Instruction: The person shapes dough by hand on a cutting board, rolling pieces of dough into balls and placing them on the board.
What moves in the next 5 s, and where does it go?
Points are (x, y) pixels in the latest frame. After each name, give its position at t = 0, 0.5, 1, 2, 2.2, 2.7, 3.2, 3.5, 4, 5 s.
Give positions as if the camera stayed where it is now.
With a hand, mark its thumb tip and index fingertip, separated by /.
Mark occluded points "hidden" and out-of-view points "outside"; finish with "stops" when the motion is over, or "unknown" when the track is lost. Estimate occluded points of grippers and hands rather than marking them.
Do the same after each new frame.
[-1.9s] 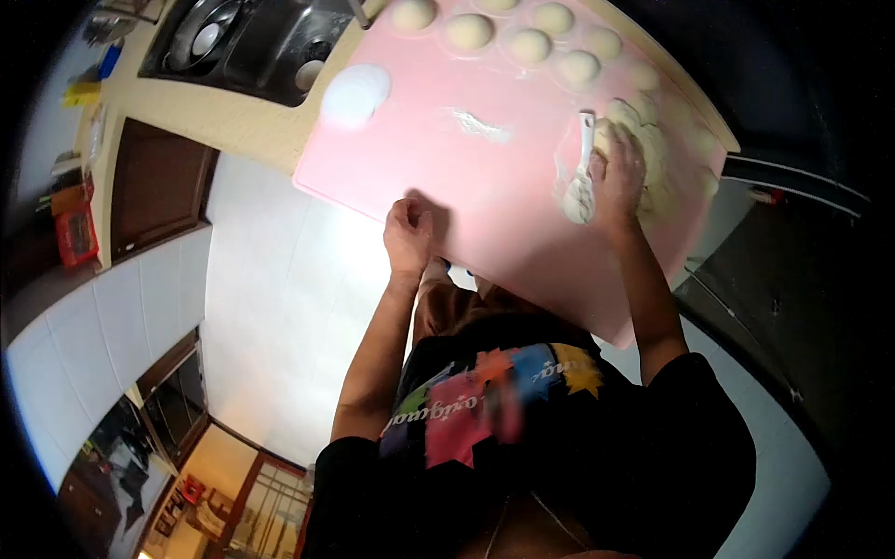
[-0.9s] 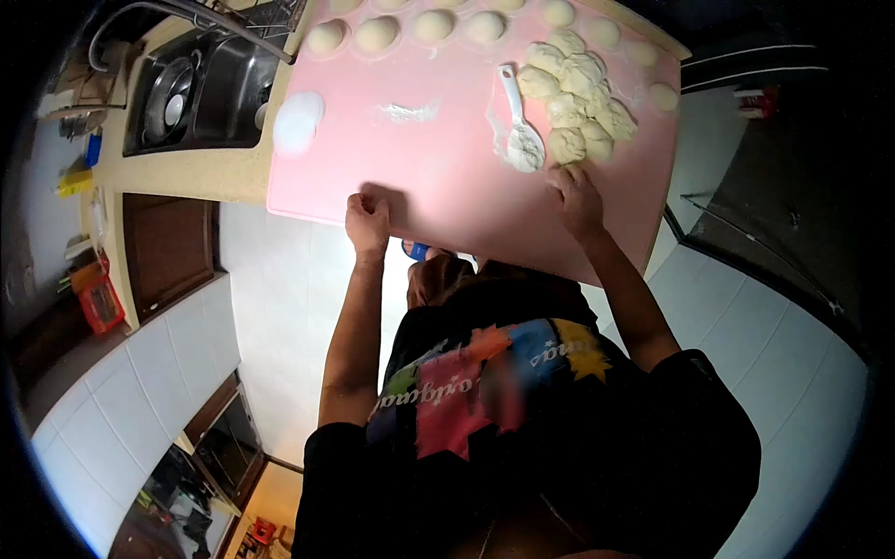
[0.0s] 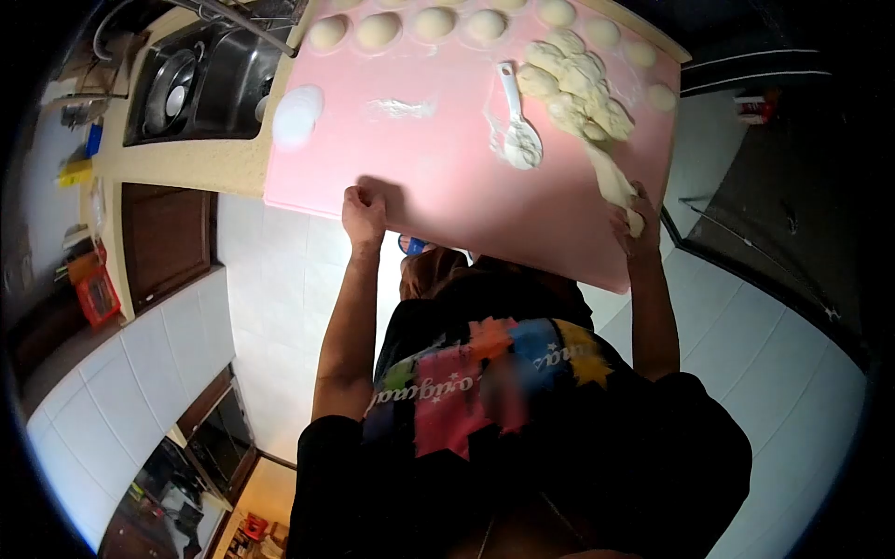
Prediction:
large piece of pale dough: (617, 189) (499, 228) (404, 171) (390, 157) (407, 161) (414, 160) (416, 160) (408, 159) (403, 196) (404, 148)
small scrap of pale dough: hidden hidden hidden hidden hidden (416, 143) (449, 141) (549, 111) hidden hidden
left hand: (377, 194)/(364, 191) (492, 167)/(523, 182) (370, 161)/(368, 164) (403, 162)/(378, 148) (398, 176)/(379, 159) (430, 165)/(389, 138) (414, 162)/(410, 147) (405, 167)/(395, 151) (410, 202)/(387, 181) (408, 155)/(376, 145)
right hand: (633, 200)/(626, 189) (505, 221)/(502, 202) (387, 152)/(388, 137) (360, 139)/(372, 131) (387, 149)/(391, 144) (409, 145)/(403, 130) (442, 145)/(439, 135) (542, 123)/(541, 106) (379, 161)/(379, 147) (366, 130)/(353, 105)

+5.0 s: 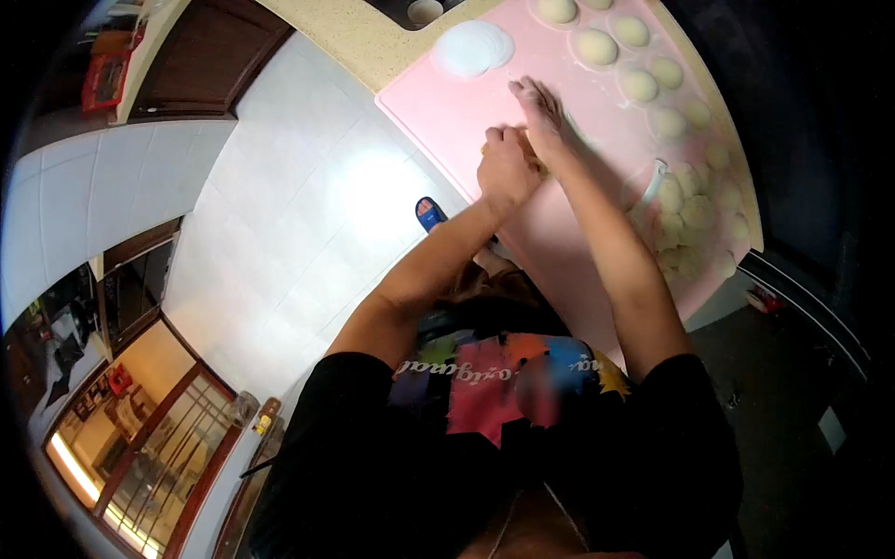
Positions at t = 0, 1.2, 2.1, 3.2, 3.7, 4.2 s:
large piece of pale dough: (531, 154) (556, 172) hidden (553, 156) hidden hidden
left hand: (539, 168)/(515, 134) (555, 177)/(544, 140) (549, 213)/(540, 178) (554, 159)/(540, 129) (554, 169)/(545, 135) (548, 206)/(534, 169)
right hand: (509, 111)/(514, 81) (540, 115)/(554, 87) (543, 160)/(559, 135) (537, 102)/(551, 76) (550, 114)/(559, 87) (544, 140)/(558, 114)

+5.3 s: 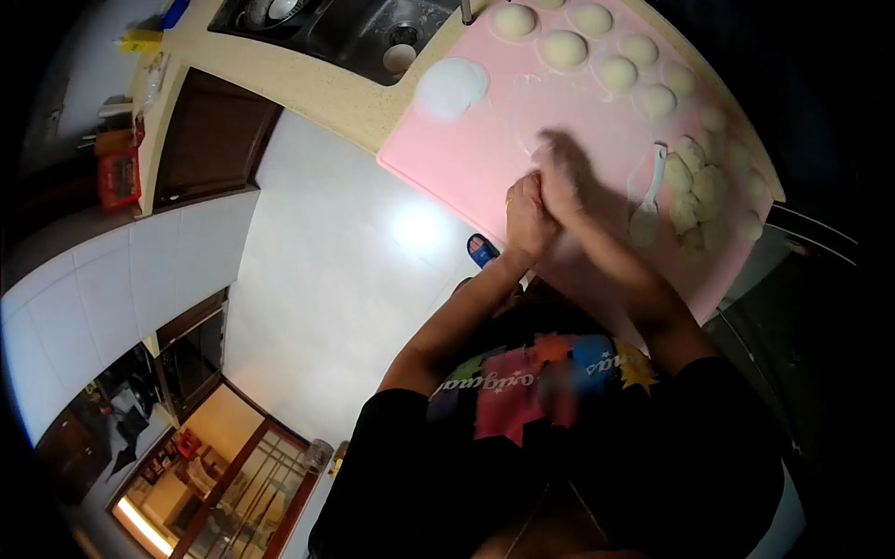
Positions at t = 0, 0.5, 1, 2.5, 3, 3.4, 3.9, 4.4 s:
left hand: (555, 204)/(536, 172) (547, 186)/(532, 161) (538, 171)/(517, 142) (544, 209)/(528, 173) (543, 200)/(530, 166) (536, 171)/(518, 137) (528, 177)/(508, 145) (543, 214)/(520, 175)
right hand: (543, 149)/(543, 131) (532, 117)/(518, 123) (512, 121)/(509, 92) (531, 153)/(535, 127) (531, 138)/(527, 120) (512, 114)/(512, 86) (518, 125)/(518, 96) (521, 146)/(526, 119)

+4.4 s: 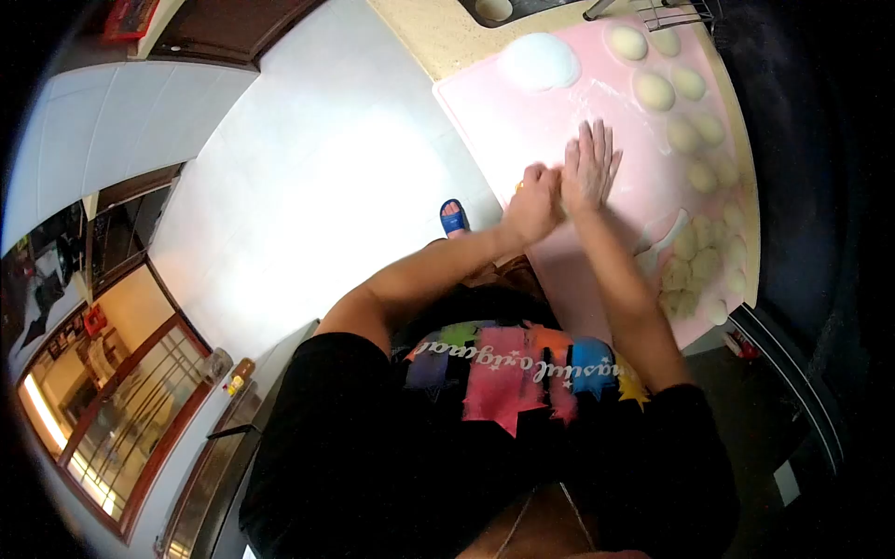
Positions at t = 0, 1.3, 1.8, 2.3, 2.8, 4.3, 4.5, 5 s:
large piece of pale dough: hidden (567, 177) (562, 195) (571, 183) (580, 171) (570, 185) (593, 176) (603, 186)
left hand: (562, 214)/(557, 170) (566, 192)/(563, 155) (564, 203)/(564, 169) (563, 216)/(563, 180) (579, 189)/(573, 149) (567, 207)/(567, 166) (587, 182)/(593, 146) (601, 201)/(607, 161)
right hand: (570, 145)/(585, 125) (581, 134)/(595, 111) (578, 162)/(591, 138) (575, 166)/(591, 147) (565, 128)/(571, 102) (584, 154)/(598, 131) (591, 119)/(603, 97) (619, 150)/(635, 133)

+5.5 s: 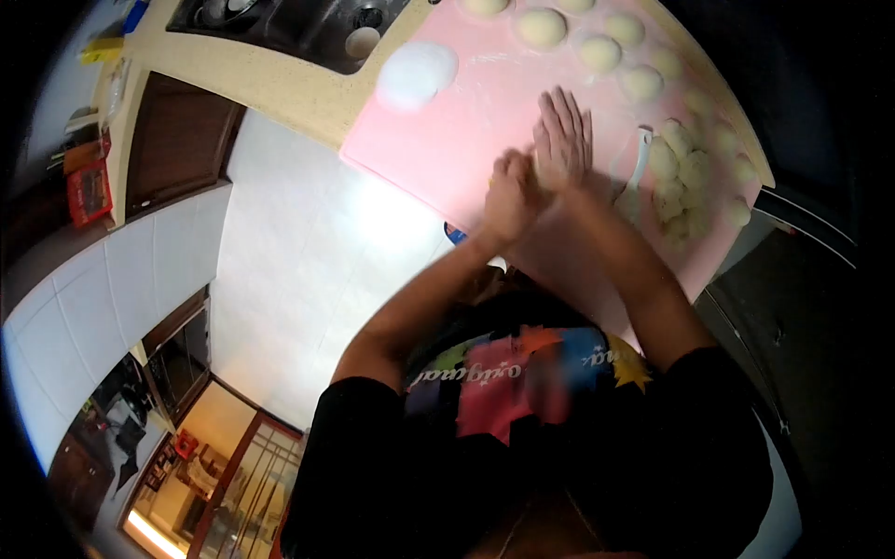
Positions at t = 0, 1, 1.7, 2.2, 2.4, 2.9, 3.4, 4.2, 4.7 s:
large piece of pale dough: (534, 176) (544, 160) (535, 171) (522, 160) (529, 144) (524, 143) (513, 163) (517, 130) (515, 144)
left hand: (543, 198)/(527, 157) (548, 187)/(538, 144) (529, 108)/(525, 71) (528, 186)/(508, 142) (523, 146)/(507, 114) (526, 155)/(505, 112) (528, 182)/(503, 143) (519, 138)/(496, 102) (525, 161)/(502, 121)
right hand: (539, 125)/(547, 96) (553, 109)/(536, 92) (546, 135)/(546, 107) (517, 111)/(523, 81) (504, 86)/(508, 57) (504, 92)/(508, 63) (506, 115)/(511, 83) (492, 78)/(494, 46) (512, 111)/(516, 81)

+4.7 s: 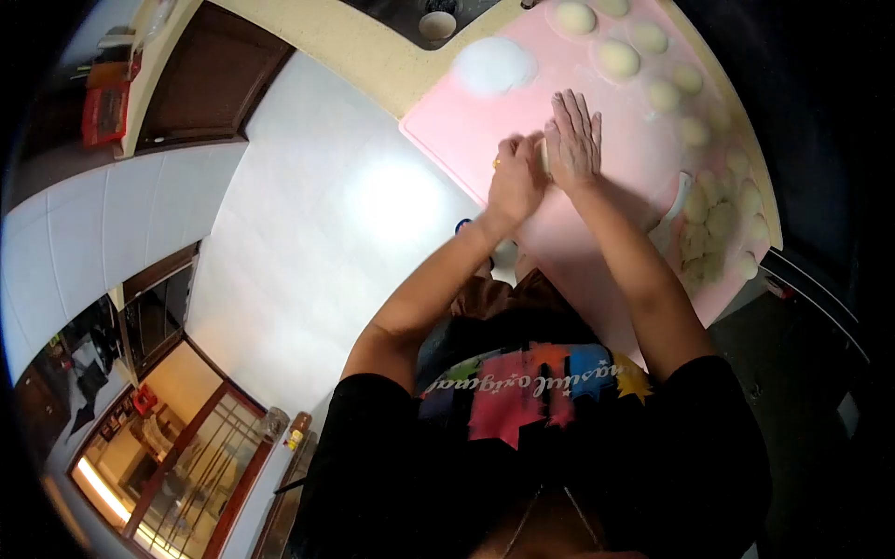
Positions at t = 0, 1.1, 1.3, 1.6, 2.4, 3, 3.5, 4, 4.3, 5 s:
large piece of pale dough: (544, 159) (554, 199) (567, 165) (561, 168) (545, 176) (549, 182) (555, 209) (555, 182) (555, 166) (560, 161)
left hand: (551, 178)/(536, 133) (563, 217)/(558, 183) (568, 178)/(558, 139) (567, 219)/(561, 179) (553, 203)/(541, 159) (550, 206)/(539, 164) (563, 215)/(552, 171) (568, 210)/(555, 167) (557, 176)/(547, 133) (558, 164)/(547, 125)
right hand: (548, 126)/(557, 97) (566, 148)/(579, 127) (562, 111)/(574, 88) (562, 158)/(565, 135) (551, 140)/(560, 112) (555, 137)/(563, 109) (560, 151)/(569, 127) (557, 145)/(561, 118) (554, 120)/(560, 94) (542, 105)/(547, 80)

